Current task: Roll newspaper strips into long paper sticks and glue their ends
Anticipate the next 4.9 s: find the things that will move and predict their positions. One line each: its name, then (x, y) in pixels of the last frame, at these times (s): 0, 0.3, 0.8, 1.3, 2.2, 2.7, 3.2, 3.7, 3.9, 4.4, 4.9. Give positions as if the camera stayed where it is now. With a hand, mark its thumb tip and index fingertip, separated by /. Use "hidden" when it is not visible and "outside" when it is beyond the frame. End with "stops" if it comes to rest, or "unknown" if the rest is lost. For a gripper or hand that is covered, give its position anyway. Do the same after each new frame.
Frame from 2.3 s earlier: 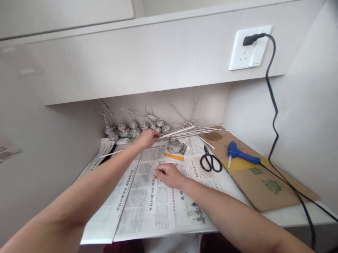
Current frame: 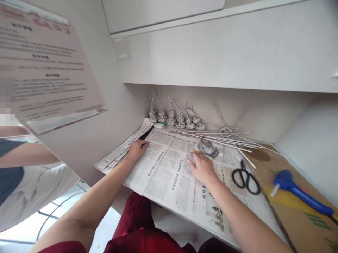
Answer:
long newspaper strip with black and red headlines: (126, 145) (126, 145) (126, 145) (125, 145) (124, 145) (126, 144) (134, 152) (151, 165) (153, 165) (160, 156) (157, 159)
crumpled grey cloth: (208, 148) (208, 148) (208, 148) (208, 148) (208, 148) (208, 148) (206, 152) (203, 154) (204, 154) (211, 157) (211, 157)
left hand: (147, 144)/(149, 144) (145, 142)/(143, 143) (136, 143)/(132, 139) (133, 140)/(131, 138) (135, 139)/(132, 137) (134, 135)/(135, 135) (153, 131)/(152, 129) (178, 152)/(180, 147) (180, 153)/(182, 150) (184, 160)/(185, 153) (159, 163)/(161, 160)
right hand: (190, 159)/(191, 153) (194, 156)/(197, 159) (191, 158)/(194, 165) (190, 159)/(192, 165) (190, 160)/(190, 163) (192, 157)/(191, 160) (206, 157)/(204, 158) (206, 154)/(205, 155) (209, 157)/(202, 149) (187, 156)/(187, 161) (200, 149)/(203, 150)

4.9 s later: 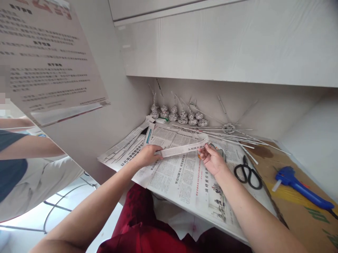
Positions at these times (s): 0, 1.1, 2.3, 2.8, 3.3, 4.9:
long newspaper strip with black and red headlines: (161, 153) (153, 162) (176, 149) (174, 153) (176, 153) (159, 185)
newspaper strip with small red print: hidden hidden (154, 133) (161, 129) (138, 130) (142, 136)
left hand: (163, 157)/(164, 154) (152, 163)/(154, 160) (164, 123)/(164, 115) (169, 103)/(166, 98) (139, 130)/(124, 119) unknown
right hand: (204, 145)/(207, 146) (197, 151)/(198, 152) (192, 168)/(188, 168) (191, 166)/(187, 165) (190, 164)/(188, 166) (192, 163)/(187, 161)

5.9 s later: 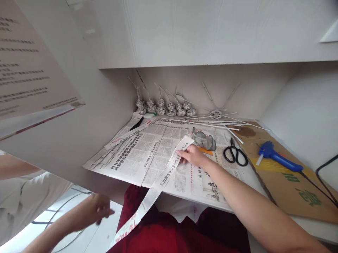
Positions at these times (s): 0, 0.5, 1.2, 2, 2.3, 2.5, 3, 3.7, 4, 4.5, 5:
long newspaper strip with black and red headlines: (152, 196) (158, 191) (168, 181) (170, 177) (169, 175) (170, 175) (168, 177) (168, 173) (166, 171) (165, 172) (162, 179)
crumpled grey cloth: (204, 141) (204, 141) (202, 138) (199, 138) (198, 138) (198, 138) (198, 137) (195, 132) (195, 132) (194, 137) (193, 138)
left hand: (119, 201)/(109, 211) (176, 145)/(177, 148) (204, 135)/(201, 138) (199, 137)/(203, 137) (199, 137)/(197, 138) (198, 133)/(197, 136) (198, 136)/(203, 130) (189, 140)/(190, 141) (185, 134)/(185, 136) stops
right hand: (177, 153)/(177, 157) (178, 155)/(178, 157) (179, 157)/(184, 159) (179, 157)/(184, 159) (179, 157)/(184, 159) (179, 157)/(185, 158) (179, 155)/(182, 157) (179, 150)/(179, 152) (191, 136)/(188, 140) (198, 137)/(197, 139) (199, 141)/(192, 131)

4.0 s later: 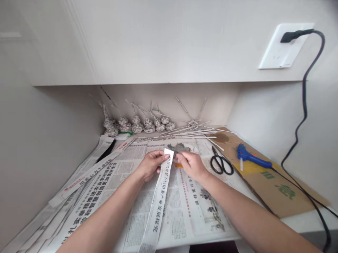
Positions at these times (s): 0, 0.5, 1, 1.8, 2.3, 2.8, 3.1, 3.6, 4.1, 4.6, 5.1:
long newspaper strip with black and red headlines: (156, 214) (154, 217) (152, 226) (147, 231) (147, 226) (147, 217) (148, 217) (146, 222) (145, 220) (144, 222) (142, 223)
crumpled grey cloth: (179, 149) (179, 154) (178, 156) (182, 154) (183, 156) (182, 154) (185, 159) (183, 153) (182, 153) (179, 149) (178, 149)
left hand: (170, 156)/(170, 157) (169, 159)/(171, 159) (167, 156)/(169, 157) (169, 158)/(169, 160) (169, 158)/(170, 159) (169, 158)/(171, 160) (170, 159)/(172, 160) (174, 161)/(175, 163) (172, 159)/(173, 161) stops
right hand: (178, 156)/(175, 160) (183, 153)/(182, 155) (185, 158)/(176, 147) (181, 156)/(184, 150) (189, 155)/(180, 154) (185, 162)/(181, 146) (188, 161)/(179, 151) (181, 153)/(180, 149) (187, 153)/(183, 152) (183, 152)/(180, 145) (174, 161)/(171, 160)

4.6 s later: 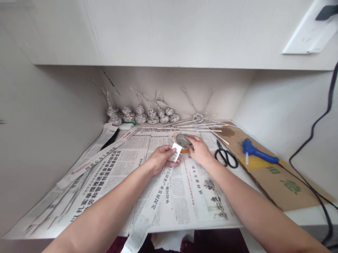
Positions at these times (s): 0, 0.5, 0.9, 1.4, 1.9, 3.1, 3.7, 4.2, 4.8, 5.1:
right hand: (188, 144)/(185, 137) (179, 152)/(176, 151) (179, 151)/(176, 150) (180, 148)/(180, 150) (180, 150)/(177, 153) (181, 149)/(180, 153) (179, 149)/(180, 151) (182, 145)/(182, 150) (180, 148)/(179, 151) (179, 148)/(180, 151)

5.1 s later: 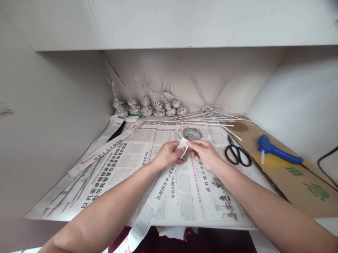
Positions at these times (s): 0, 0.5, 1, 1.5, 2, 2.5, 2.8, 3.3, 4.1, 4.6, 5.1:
left hand: (189, 148)/(188, 151) (190, 153)/(188, 152) (189, 147)/(187, 152) (187, 146)/(187, 149) (190, 151)/(187, 151) (189, 148)/(187, 152) (189, 148)/(187, 149) (188, 148)/(182, 142) (189, 149)/(184, 143) (186, 143)/(184, 143) (187, 144)/(183, 139)
right hand: (187, 142)/(187, 146) (187, 143)/(188, 146) (189, 139)/(190, 147) (187, 143)/(185, 144) (188, 141)/(189, 146) (187, 142)/(186, 144) (186, 144)/(183, 145) (186, 144)/(185, 147) (196, 137)/(193, 135) (194, 136)/(194, 139) (187, 142)/(186, 145)

